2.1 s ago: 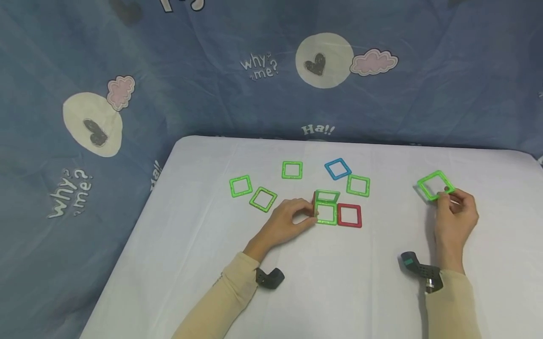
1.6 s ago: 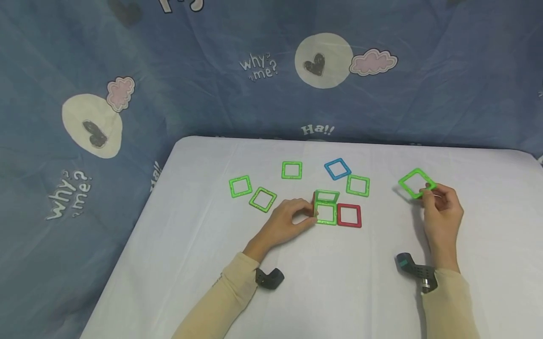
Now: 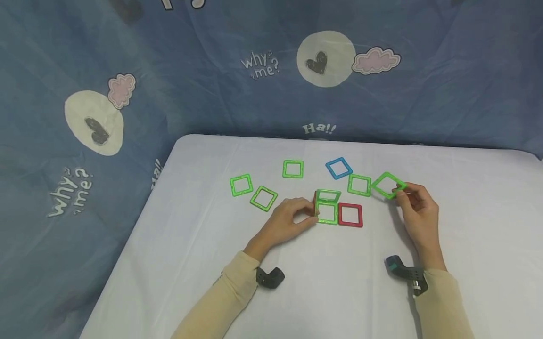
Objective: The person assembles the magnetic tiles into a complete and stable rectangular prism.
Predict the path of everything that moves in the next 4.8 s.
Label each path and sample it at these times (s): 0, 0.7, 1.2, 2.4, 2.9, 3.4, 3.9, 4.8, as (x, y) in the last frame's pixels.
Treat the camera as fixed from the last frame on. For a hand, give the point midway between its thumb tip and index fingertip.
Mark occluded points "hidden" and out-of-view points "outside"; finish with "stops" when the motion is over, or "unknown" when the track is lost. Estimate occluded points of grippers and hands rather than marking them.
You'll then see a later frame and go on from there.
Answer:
green square magnetic tile: (389, 186) (373, 188) (373, 188) (359, 193) (357, 196) stops
right hand: (389, 189) (376, 190) (374, 191) (360, 194) (358, 195) stops

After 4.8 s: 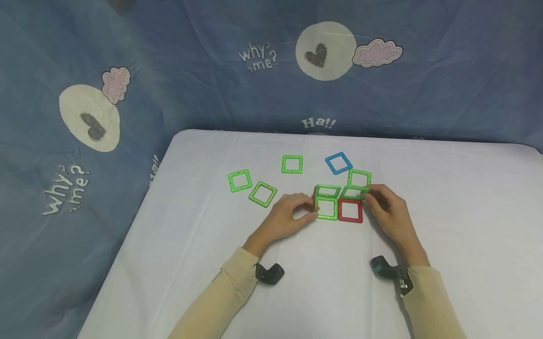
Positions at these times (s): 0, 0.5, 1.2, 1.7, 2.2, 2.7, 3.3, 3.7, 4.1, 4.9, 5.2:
green square magnetic tile: (360, 179) (360, 179) (360, 179) (360, 179) (360, 179) (361, 180) (363, 183) (365, 184) (365, 184) (367, 182) (379, 179)
right hand: (356, 193) (354, 193) (354, 194) (354, 193) (361, 190) (355, 191) (356, 194) (358, 195) (360, 193) (368, 185) (374, 181)

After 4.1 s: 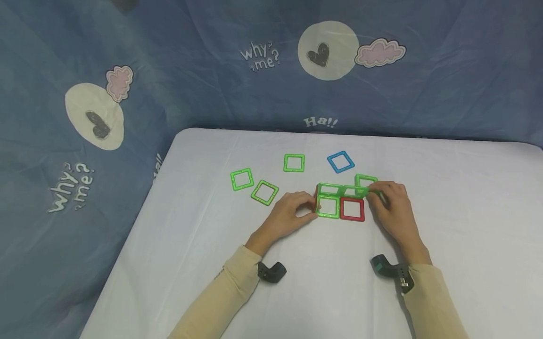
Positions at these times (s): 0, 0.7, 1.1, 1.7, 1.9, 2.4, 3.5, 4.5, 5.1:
green square magnetic tile: (367, 184) (369, 182) (380, 179) (383, 186) (381, 189) (383, 191) (378, 199) (375, 204) (373, 205)
right hand: (361, 192) (369, 185) (376, 181) (380, 181) (378, 182) (375, 183) (369, 188) (366, 192) (365, 193)

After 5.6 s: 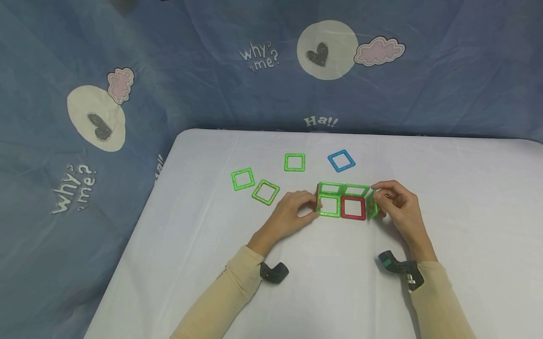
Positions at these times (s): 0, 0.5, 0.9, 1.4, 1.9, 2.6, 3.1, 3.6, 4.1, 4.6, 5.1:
right hand: (365, 192) (365, 193) (364, 193) (363, 192) (361, 192) (362, 191) (363, 190) (364, 190) (374, 186) (368, 184) (364, 181)

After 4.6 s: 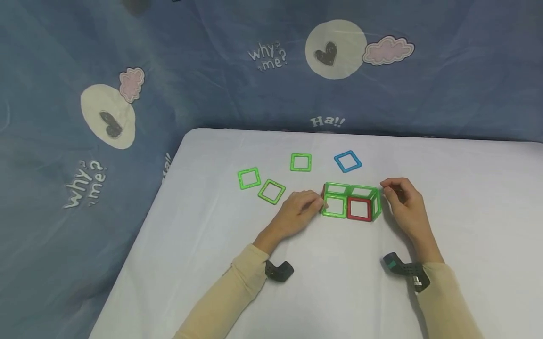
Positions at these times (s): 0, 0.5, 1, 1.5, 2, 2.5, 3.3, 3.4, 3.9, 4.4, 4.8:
blue square magnetic tile: (348, 161) (348, 161) (348, 161) (348, 161) (346, 162) (360, 171) (386, 165) (392, 162) (399, 170) (399, 170) (403, 172)
right hand: (375, 185) (371, 182) (366, 177) (355, 173) (352, 176) (356, 181) (391, 165) (397, 164) (406, 172) stops

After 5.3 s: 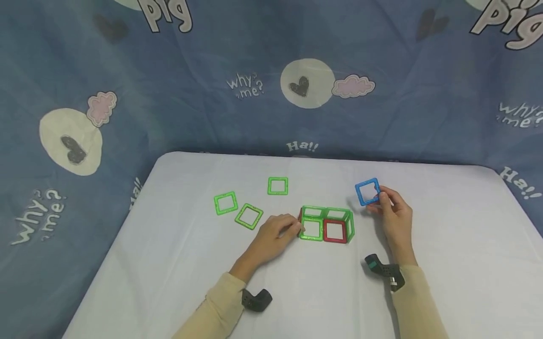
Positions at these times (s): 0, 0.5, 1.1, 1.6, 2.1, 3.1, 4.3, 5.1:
blue square magnetic tile: (368, 192) (365, 194) (368, 191) (364, 191) (354, 196) (335, 209) (333, 229) (334, 235)
right hand: (369, 191) (365, 192) (368, 190) (367, 190) (358, 194) (339, 206) (334, 224) (331, 230)

